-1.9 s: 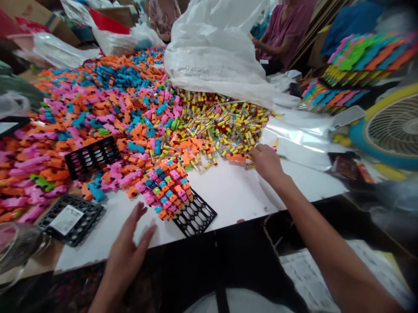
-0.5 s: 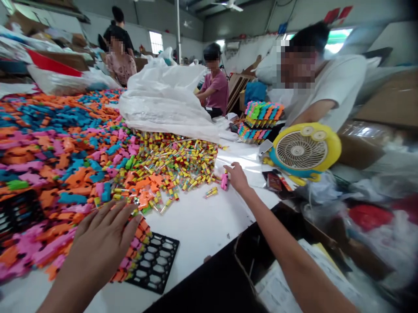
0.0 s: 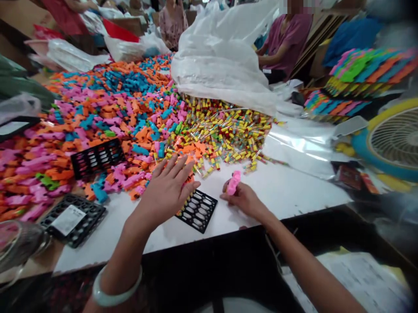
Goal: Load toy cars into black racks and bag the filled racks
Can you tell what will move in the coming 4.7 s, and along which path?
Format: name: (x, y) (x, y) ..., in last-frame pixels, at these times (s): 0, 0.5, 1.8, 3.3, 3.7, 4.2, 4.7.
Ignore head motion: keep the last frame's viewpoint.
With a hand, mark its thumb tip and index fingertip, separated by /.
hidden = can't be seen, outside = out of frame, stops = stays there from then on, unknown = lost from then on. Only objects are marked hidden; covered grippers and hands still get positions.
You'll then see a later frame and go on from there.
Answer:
black rack loaded with toy cars: (191, 207) hidden (144, 226) (144, 221) (151, 222) (136, 221) (119, 209)
pink toy car with yellow tube: (233, 183) (197, 205) hidden hidden hidden hidden (115, 234)
bunch of loose toy cars: (125, 179) (125, 179) (125, 179) (158, 168) (183, 166) (193, 164) (194, 165)
right hand: (222, 194)/(226, 191) (185, 222)/(192, 220) (163, 163)/(158, 153) (145, 175)/(136, 172) (177, 150)/(169, 145) (185, 178)/(178, 174) (231, 202)/(243, 177)

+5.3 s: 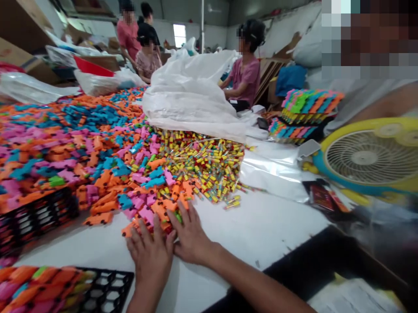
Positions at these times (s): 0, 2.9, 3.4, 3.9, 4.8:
bunch of loose toy cars: (159, 213) (155, 224) stops
yellow and clear tube: hidden (338, 211) (209, 252) (201, 269) (204, 278)
right hand: (170, 244)/(169, 211) (279, 227)/(270, 205) (204, 261)/(199, 246) (197, 278)/(191, 275) (201, 282)/(195, 285)

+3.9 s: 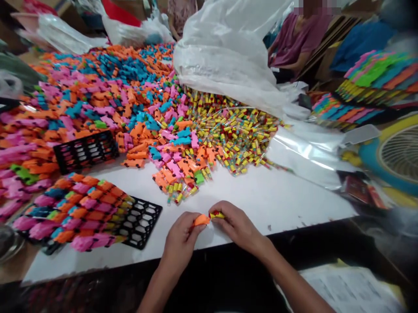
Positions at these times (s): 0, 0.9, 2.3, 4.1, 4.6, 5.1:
orange toy car: (201, 221) (204, 222) (214, 216) (235, 181) stops
yellow and clear tube: (217, 215) (218, 222) (229, 217) (255, 187) stops
left hand: (203, 223)/(205, 221) (205, 223)/(207, 223) (209, 212)/(211, 211) unknown
right hand: (215, 219)/(210, 216) (217, 223)/(211, 224) (228, 214)/(222, 210) unknown

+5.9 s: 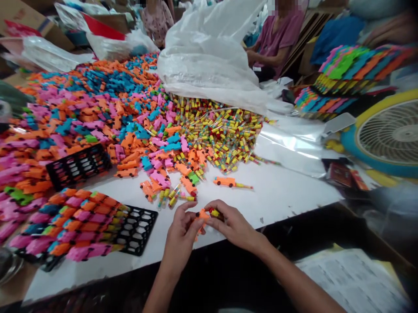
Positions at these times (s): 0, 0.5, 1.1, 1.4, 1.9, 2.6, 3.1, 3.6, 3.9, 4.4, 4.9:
orange toy car: (202, 218) (200, 230) (196, 224) (198, 228) (228, 188) (232, 185) stops
yellow and clear tube: (215, 213) (215, 216) (208, 220) (208, 229) (227, 210) (252, 186) stops
pink toy car: hidden hidden hidden hidden hidden hidden (164, 184) (190, 212) (198, 215) (199, 216) (201, 217)
yellow and clear tube: hidden hidden hidden hidden hidden hidden (203, 187) (202, 207) (213, 210) (212, 216) (213, 215)
left hand: (201, 216)/(197, 205) (198, 220)/(207, 223) (201, 227)/(199, 219) (201, 229)/(200, 224) (179, 205)/(181, 194) unknown
right hand: (208, 221)/(206, 214) (208, 225)/(207, 218) (212, 223)/(203, 219) (211, 231)/(203, 227) (230, 195)/(225, 184) (191, 181)/(187, 182) (201, 192)/(199, 188) (192, 216)/(189, 212) (213, 212)/(208, 210) (215, 219)/(205, 217) (216, 216)/(207, 214)

